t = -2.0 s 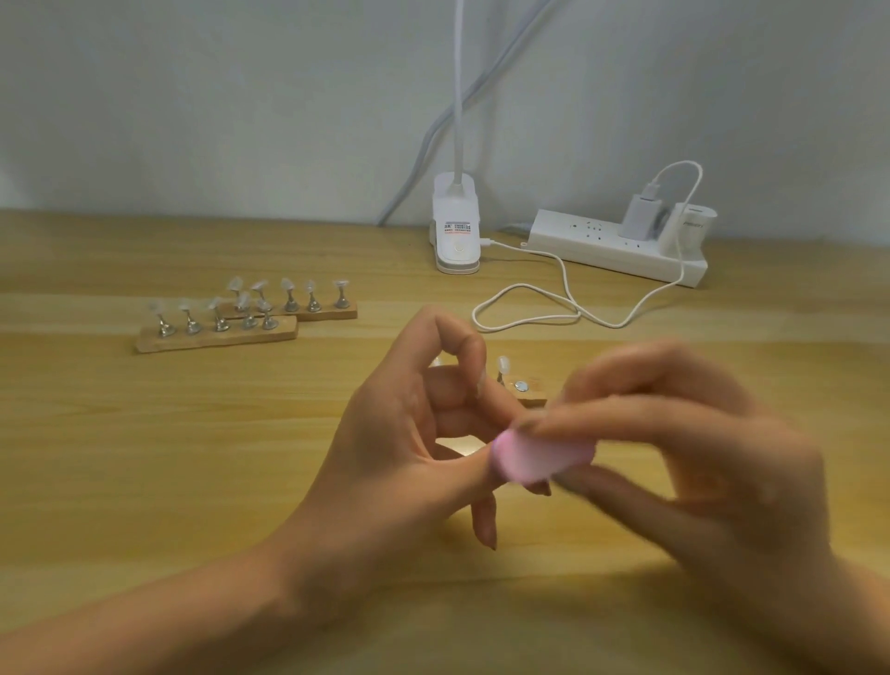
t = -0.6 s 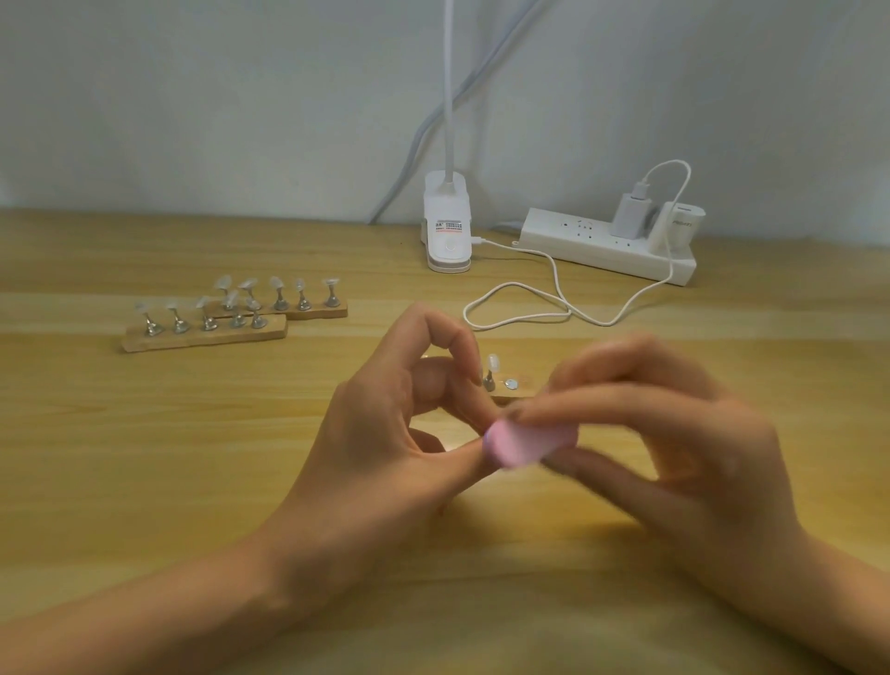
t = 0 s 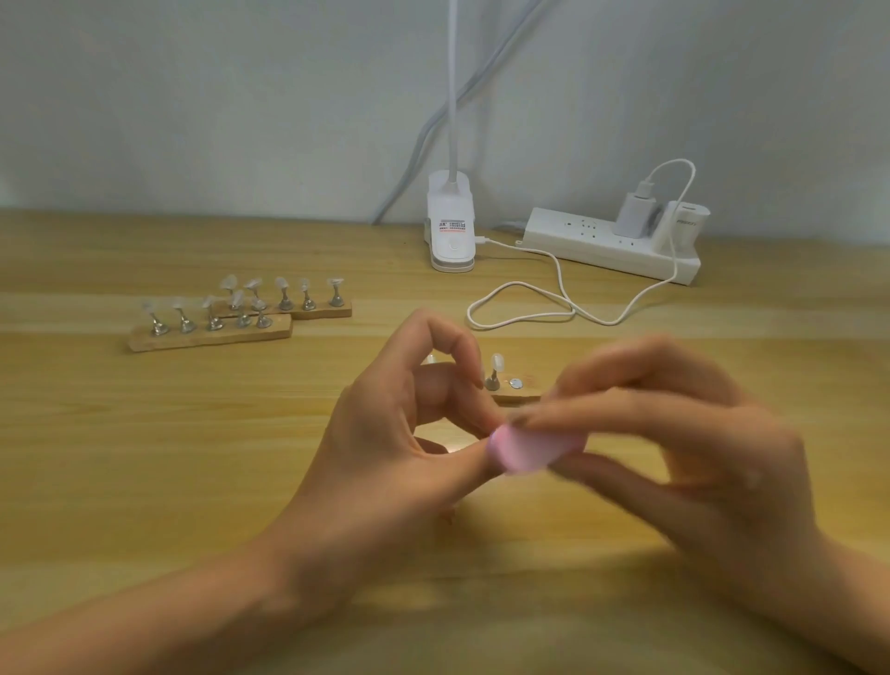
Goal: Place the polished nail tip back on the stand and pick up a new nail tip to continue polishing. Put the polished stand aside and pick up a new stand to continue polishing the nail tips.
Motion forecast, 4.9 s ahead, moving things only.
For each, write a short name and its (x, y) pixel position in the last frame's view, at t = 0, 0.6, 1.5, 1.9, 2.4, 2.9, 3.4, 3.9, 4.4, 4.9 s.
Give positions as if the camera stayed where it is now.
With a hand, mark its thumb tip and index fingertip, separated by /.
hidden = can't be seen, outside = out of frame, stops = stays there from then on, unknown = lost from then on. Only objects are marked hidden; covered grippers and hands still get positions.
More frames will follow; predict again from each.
pink and purple nail buffer: (535, 445) (549, 428) (542, 471) (540, 472) (540, 472) (540, 472) (540, 472) (540, 472) (540, 472) (548, 453)
wooden nail tip stand: (503, 391) (503, 391) (503, 391) (503, 391) (503, 391) (503, 391) (454, 389) (463, 391) (805, 379) (619, 381)
nail tip on metal holder: hidden hidden (465, 374) (485, 394) (508, 404) (536, 364) (519, 369) (532, 375) (884, 384) (687, 376)
left hand: (545, 444)/(480, 379) (546, 446)/(482, 384) (506, 386)/(464, 333) (514, 399)/(476, 311) (523, 431)/(494, 282) (504, 381)/(461, 242) (441, 409)/(441, 298) (446, 406)/(456, 298) (547, 548)/(589, 364) (539, 476)/(571, 395)
right hand: (556, 436)/(539, 393) (557, 438)/(539, 399) (539, 468)/(526, 432) (541, 475)/(523, 414) (521, 420)/(508, 398) (519, 374)/(531, 378) (512, 378)/(524, 375) (519, 402)/(513, 372) (857, 413)/(852, 379) (671, 398)/(659, 374)

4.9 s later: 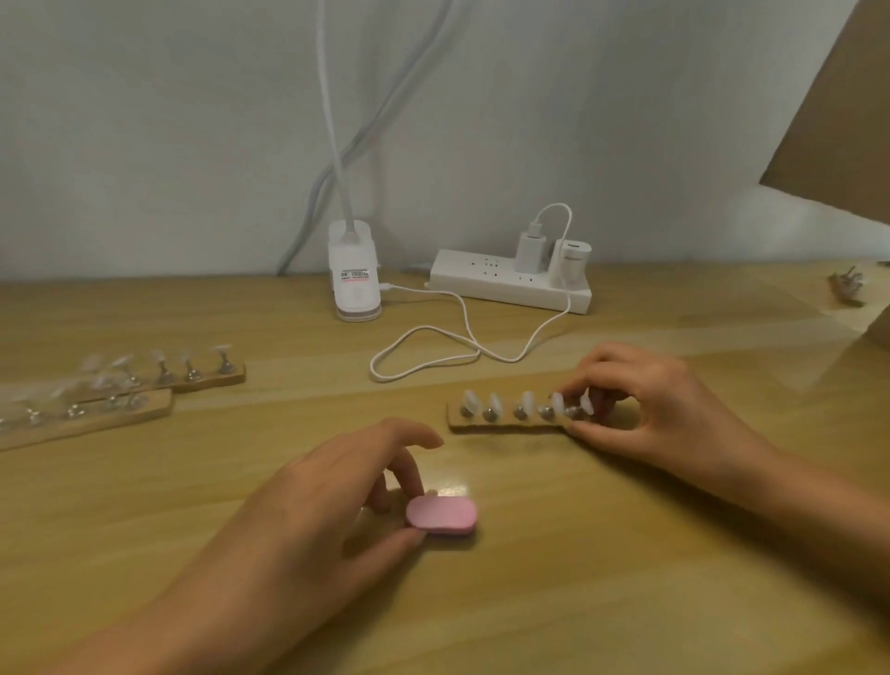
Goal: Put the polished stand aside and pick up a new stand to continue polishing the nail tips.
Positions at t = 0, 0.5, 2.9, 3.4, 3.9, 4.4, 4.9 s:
pink and purple nail buffer: (442, 514) hidden hidden hidden hidden (267, 487) (422, 461)
pair of wooden nail tip stands: hidden hidden outside outside outside (97, 434) (212, 420)

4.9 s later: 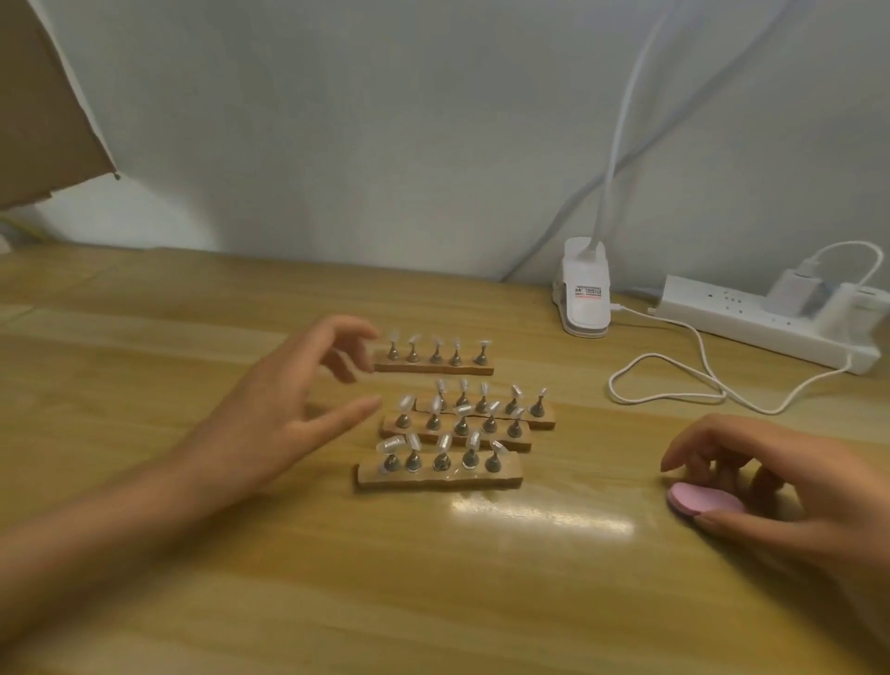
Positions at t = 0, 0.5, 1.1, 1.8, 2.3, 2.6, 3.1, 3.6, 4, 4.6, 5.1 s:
pink and purple nail buffer: (705, 501) (681, 476) (716, 442) (751, 608) (710, 547) (733, 538) (703, 512) (659, 575) (680, 532) (703, 509) (706, 507)
wooden nail tip stand: (439, 472) (472, 437) (658, 553) (646, 534) (647, 520) (695, 551) stops
clear nail tip on metal holder: (391, 454) (425, 417) (581, 494) (580, 493) (578, 483) (652, 515) (663, 526) stops
left hand: (395, 416)/(393, 345) (448, 450)/(460, 409) (612, 541)/(608, 502) (606, 526)/(600, 512) (584, 495)/(591, 487) (675, 544)/(664, 531) (669, 536)/(659, 553) (671, 550)/(670, 572) (676, 552)/(670, 573) (675, 548)/(656, 552) (673, 544)/(655, 552)
right hand: (692, 507)/(662, 471) (693, 485)/(654, 442) (738, 453)/(685, 422) (766, 598)/(693, 554) (735, 554)/(693, 462) (741, 543)/(727, 500) (714, 532)/(693, 494) (696, 545)/(679, 508) (704, 532)/(690, 494) (711, 534)/(694, 492) (708, 531)/(697, 489)

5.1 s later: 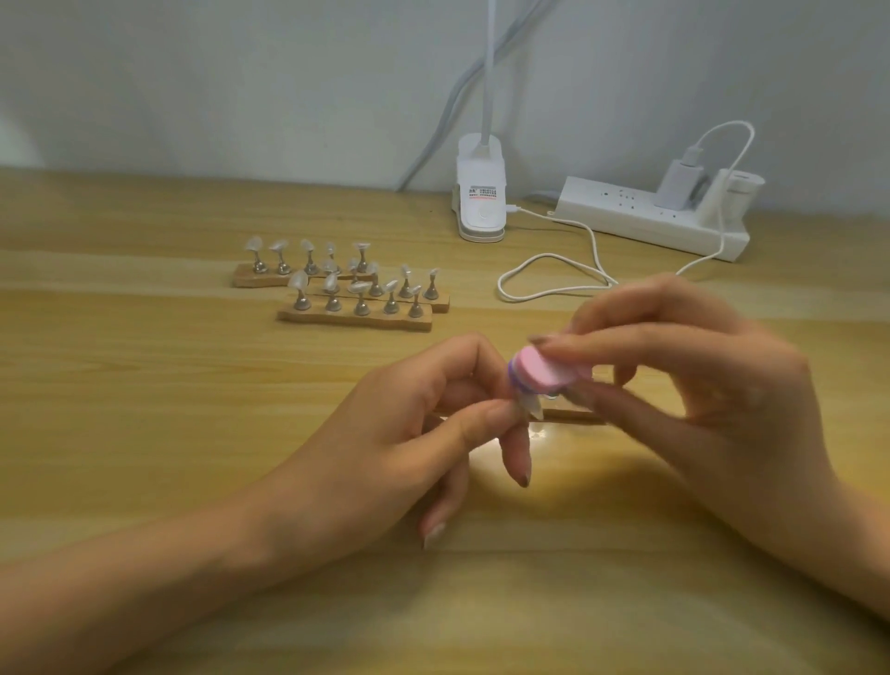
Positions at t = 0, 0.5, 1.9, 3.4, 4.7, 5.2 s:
pink and purple nail buffer: (549, 367) (529, 410) (557, 379) (538, 406) (520, 425) (539, 379)

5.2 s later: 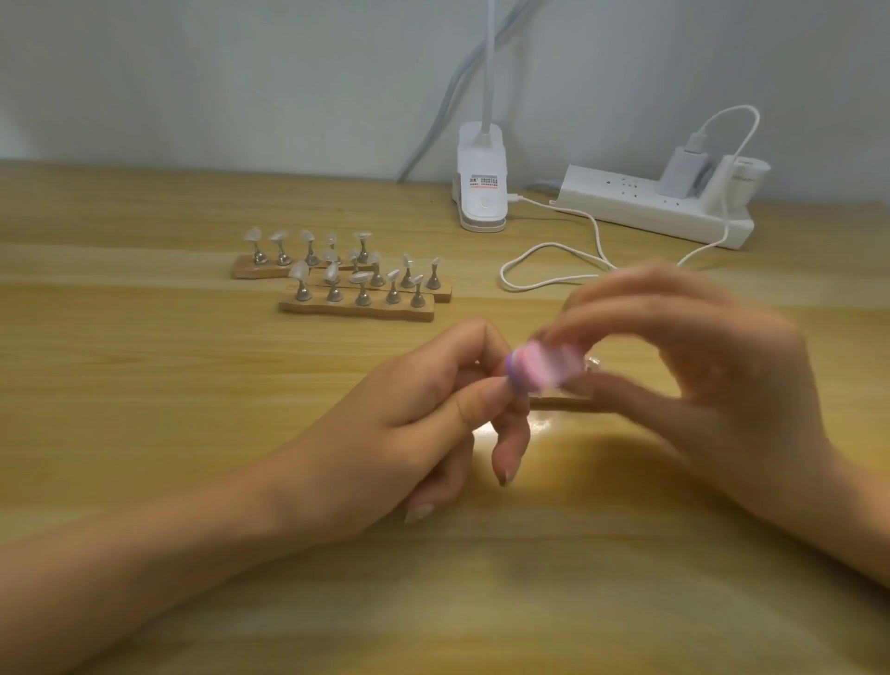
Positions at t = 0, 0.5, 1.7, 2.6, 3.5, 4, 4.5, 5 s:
pink and purple nail buffer: (545, 366) (545, 380) (582, 348) (560, 363) (540, 358) (528, 390) (538, 360) (557, 340)
clear nail tip on metal holder: hidden hidden (503, 335) (520, 376) hidden hidden hidden (531, 374)
left hand: (515, 388)/(505, 409) (518, 387)/(507, 408) (497, 344)/(503, 359) (534, 394)/(516, 386) (525, 368)/(505, 387) (527, 377)/(512, 387) (541, 380)/(513, 393) (534, 380)/(518, 403)
right hand: (551, 382)/(542, 334) (554, 382)/(542, 337) (595, 358)/(589, 305) (570, 367)/(560, 324) (547, 377)/(540, 332) (553, 371)/(541, 325) (547, 372)/(547, 323) (562, 364)/(555, 321)

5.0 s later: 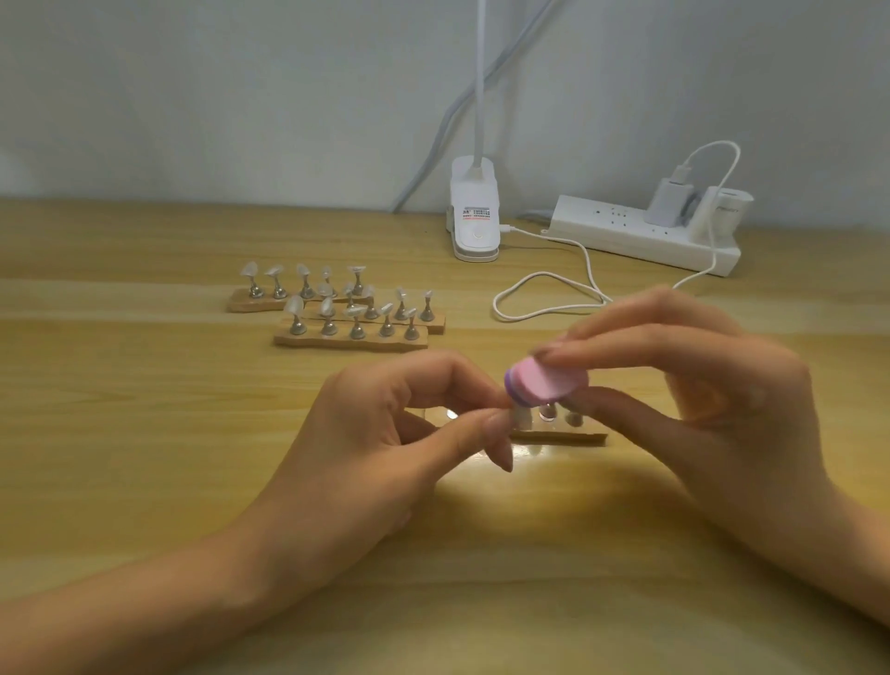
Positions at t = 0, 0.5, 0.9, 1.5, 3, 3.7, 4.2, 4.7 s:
pink and purple nail buffer: (545, 380) (492, 457) (543, 375) (543, 364) (547, 365) (548, 374) (534, 396) (528, 410)
left hand: (523, 421)/(508, 444) (511, 409)/(505, 433) (518, 411)/(502, 434) (517, 407)/(502, 433) (514, 410)/(494, 435) (508, 410)/(497, 433) (507, 407)/(496, 431) (510, 410)/(503, 437)
right hand: (551, 404)/(543, 362) (523, 425)/(513, 389) (549, 395)/(543, 343) (539, 396)/(528, 350) (555, 392)/(544, 343) (554, 396)/(543, 345) (551, 399)/(535, 350) (547, 396)/(535, 351)

